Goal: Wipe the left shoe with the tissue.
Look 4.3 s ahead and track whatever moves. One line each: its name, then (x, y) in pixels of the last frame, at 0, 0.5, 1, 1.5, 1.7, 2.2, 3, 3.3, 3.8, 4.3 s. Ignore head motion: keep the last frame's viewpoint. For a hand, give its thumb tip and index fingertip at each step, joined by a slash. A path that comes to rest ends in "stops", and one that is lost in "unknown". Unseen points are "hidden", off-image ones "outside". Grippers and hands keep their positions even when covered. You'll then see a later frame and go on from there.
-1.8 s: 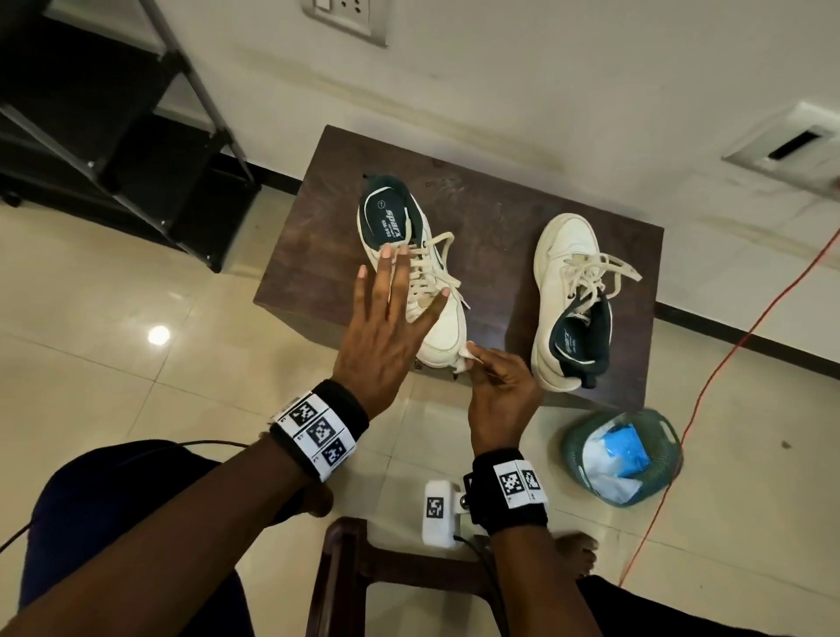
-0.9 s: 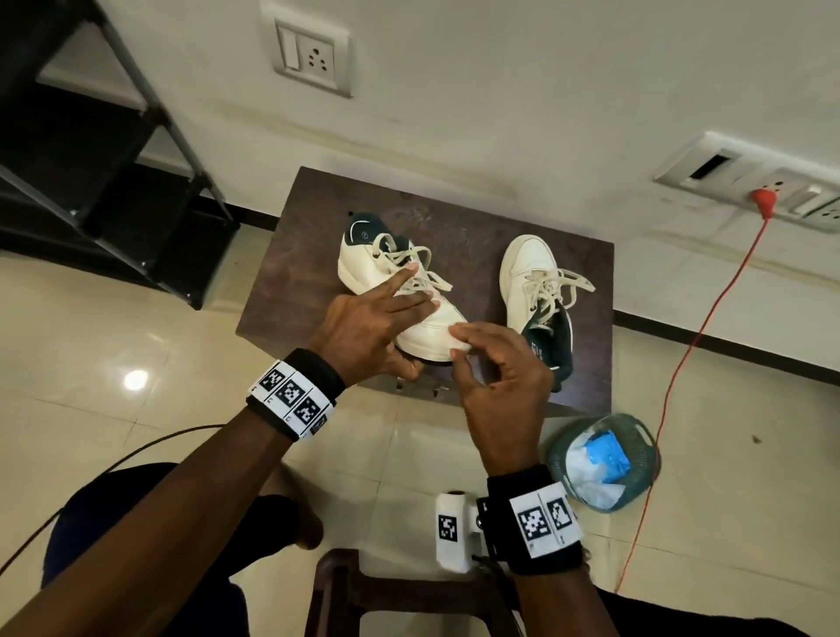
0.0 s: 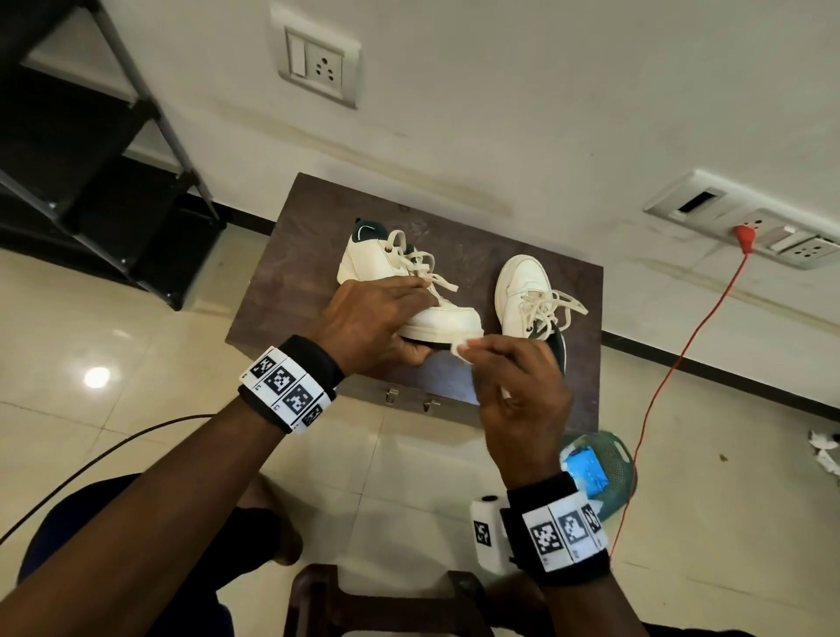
white sneaker with green lining: (404, 286) (405, 288) (385, 300) (342, 324) (333, 334) (324, 329) (330, 327) (334, 332) (333, 333) (339, 325)
small white tissue: (461, 349) (468, 344) (414, 347) (321, 376) (362, 357) (301, 395) (319, 390) (383, 341) (368, 335) (315, 370)
left hand: (423, 355)/(431, 312) (416, 343)/(417, 299) (399, 366)/(393, 309) (346, 410)/(335, 344) (329, 435)/(327, 359) (319, 429)/(305, 364) (326, 401)/(315, 347) (320, 414)/(309, 358) (313, 425)/(303, 365) (303, 421)/(304, 361)
right hand: (485, 359)/(472, 349) (482, 350)/(468, 328) (423, 358)/(410, 329) (345, 391)/(327, 371) (371, 361)/(358, 340) (327, 393)/(315, 378) (353, 393)/(320, 383) (396, 344)/(375, 321) (384, 345)/(358, 327) (338, 373)/(320, 366)

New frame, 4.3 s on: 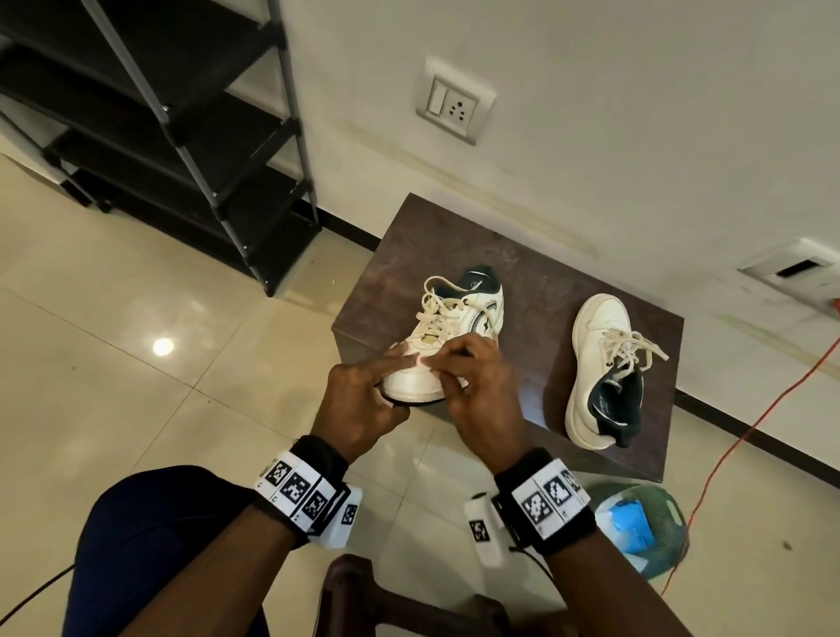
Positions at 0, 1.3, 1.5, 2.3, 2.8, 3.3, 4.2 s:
white sneaker with green lining: (446, 328) (443, 311) (446, 313) (452, 314) (459, 324) (484, 320) (509, 311)
small white tissue: (424, 364) (440, 340) (401, 365) (470, 346) (477, 307) (476, 368) (502, 405)
left hand: (402, 407)/(413, 355) (420, 381)/(409, 331) (417, 383)/(411, 334) (402, 378)/(406, 331) (395, 397)/(417, 348) (412, 382)/(434, 343) (523, 360)/(520, 357)
right hand: (443, 369)/(428, 360) (457, 352)/(444, 335) (423, 392)/(400, 376) (489, 350)/(469, 341) (484, 326)/(471, 317) (480, 365)/(479, 349) (511, 414)/(519, 400)

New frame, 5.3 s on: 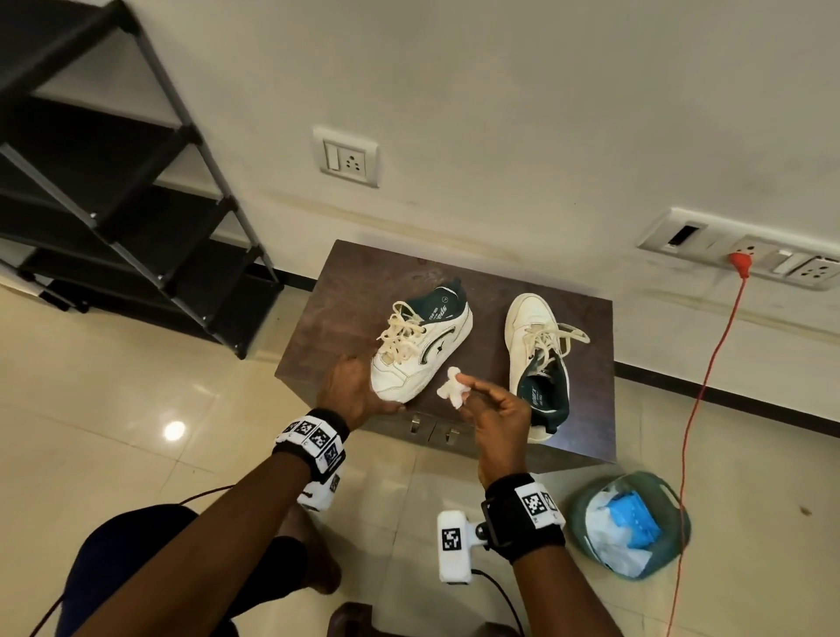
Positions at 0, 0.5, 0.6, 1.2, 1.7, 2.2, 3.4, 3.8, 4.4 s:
white sneaker with green lining: (423, 341) (412, 357) (412, 361) (404, 366) (406, 360) (410, 365) (409, 366) (407, 363) (402, 355)
small white tissue: (453, 387) (443, 369) (441, 365) (430, 344) (402, 367) hidden hidden (411, 376) hidden
left hand: (403, 409)/(380, 364) (392, 427)/(377, 393) (399, 430)/(382, 385) (391, 424)/(366, 399) (394, 424)/(375, 399) (396, 427)/(375, 401) (395, 423)/(373, 396) (392, 418)/(362, 393) (387, 404)/(358, 396)
right hand: (464, 397)/(463, 381) (400, 388)/(393, 371) (399, 393)/(392, 379) (432, 342)/(429, 335) (406, 370)/(404, 366) (411, 394)/(403, 382) (420, 370)/(408, 360) (427, 395)/(406, 375) (435, 360)/(423, 344)

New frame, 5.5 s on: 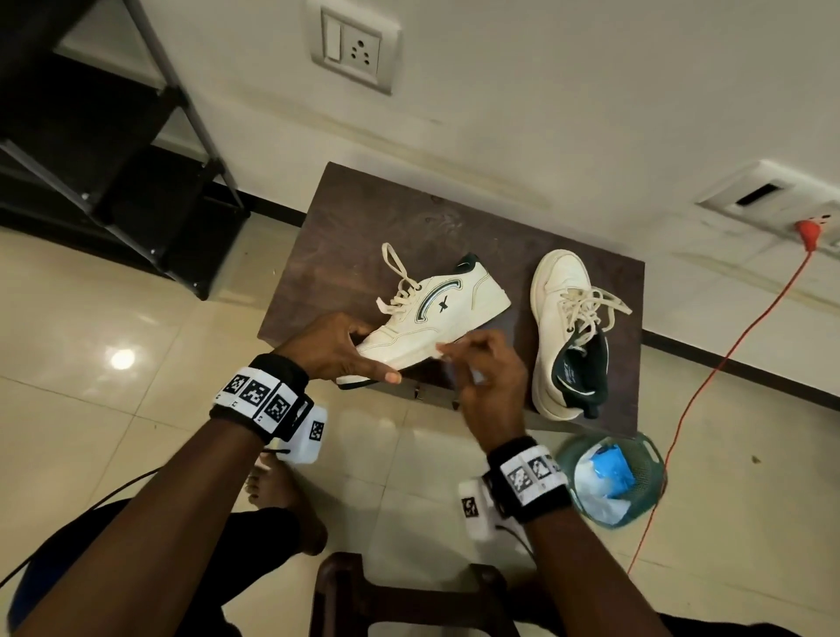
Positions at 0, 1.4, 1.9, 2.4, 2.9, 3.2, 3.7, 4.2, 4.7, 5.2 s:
white sneaker with green lining: (427, 319) (425, 323) (428, 319) (427, 321) (427, 321) (427, 319) (428, 318) (427, 315) (430, 328) (442, 334)
small white tissue: (437, 351) (462, 293) (470, 293) (478, 293) (497, 295) (458, 332) (495, 322) (501, 302) (493, 291) (504, 322)
left hand: (402, 382)/(384, 361) (414, 377)/(389, 341) (429, 391)/(387, 347) (414, 372)/(386, 335) (414, 373)/(384, 342) (416, 369)/(384, 342) (416, 362)/(388, 336) (415, 367)/(391, 346) (409, 382)/(390, 358) (462, 370)/(441, 307)
right hand: (458, 358)/(447, 346) (471, 307)/(462, 294) (426, 336)/(426, 327) (489, 322)/(474, 303) (504, 296)/(497, 286) (475, 343)/(464, 328) (508, 329)/(499, 316) (503, 305)/(495, 294) (502, 299)/(500, 288) (508, 331)/(506, 314)

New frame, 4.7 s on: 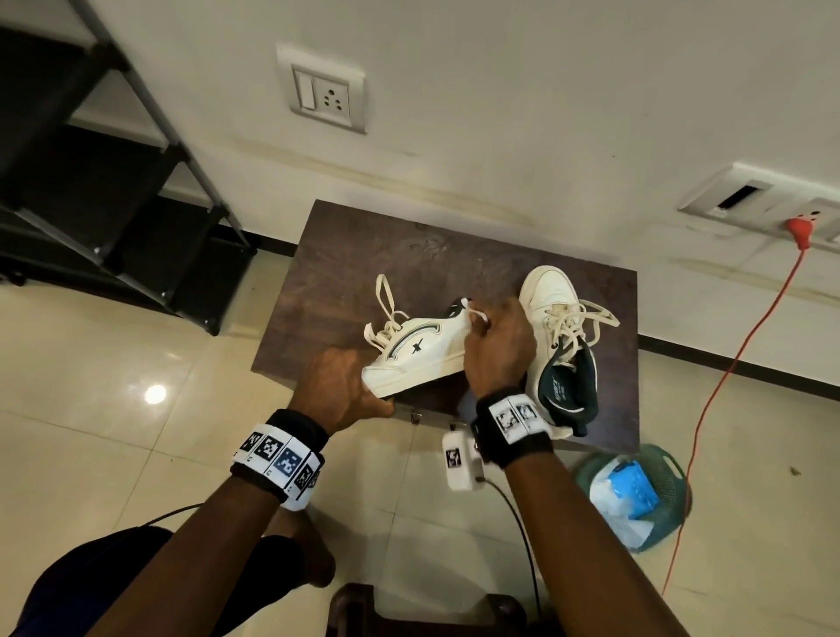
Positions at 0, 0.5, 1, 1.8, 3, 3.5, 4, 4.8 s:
white sneaker with green lining: (411, 352) (419, 358) (398, 362) (405, 363) (402, 411) (395, 412) (386, 423) (390, 412)
small white tissue: (472, 311) (485, 342) (480, 338) (464, 372) (443, 411) (413, 448) (412, 433) (431, 437)
left hand: (392, 407)/(374, 384) (441, 393)/(416, 332) (432, 414)/(439, 350) (452, 403)/(448, 344) (399, 461)/(413, 399) (401, 473)/(412, 402) (386, 472)/(397, 395) (372, 461)/(383, 377)
right hand: (482, 319)/(479, 308) (490, 350)/(487, 334) (490, 345)/(479, 331) (467, 404)/(455, 381) (469, 424)/(455, 409) (430, 472)/(416, 457) (427, 435)/(419, 422) (445, 440)/(433, 430)

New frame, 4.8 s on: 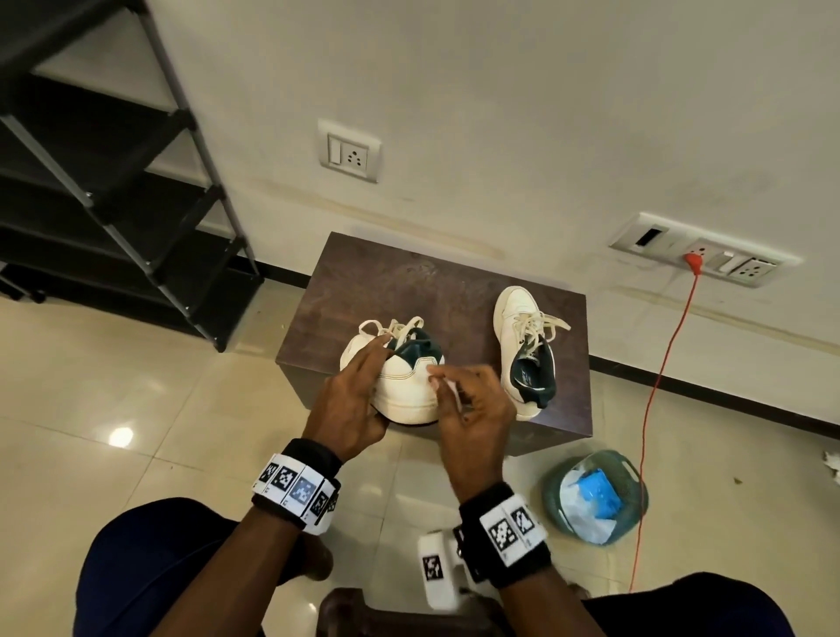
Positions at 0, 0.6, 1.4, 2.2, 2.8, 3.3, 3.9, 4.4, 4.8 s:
white sneaker with green lining: (400, 370) (407, 370) (408, 365) (419, 358) (404, 344) (404, 338) (417, 361) (409, 363) (409, 362)
small white tissue: (433, 377) (452, 363) (438, 392) (402, 397) (431, 385) (404, 378) (424, 402) (451, 395) (436, 348)
left hand: (385, 410)/(397, 342) (391, 407)/(395, 341) (400, 390)/(408, 332) (415, 398)/(421, 334) (396, 382)/(397, 322) (401, 382)/(394, 314) (411, 396)/(416, 334) (407, 393)/(407, 336) (408, 388)/(402, 328)
right hand: (443, 380)/(435, 370) (455, 367)/(453, 357) (458, 396)/(439, 382) (421, 393)/(405, 383) (446, 388)/(443, 377) (419, 379)/(403, 367) (436, 399)/(428, 390) (462, 400)/(451, 389) (446, 356)/(442, 346)

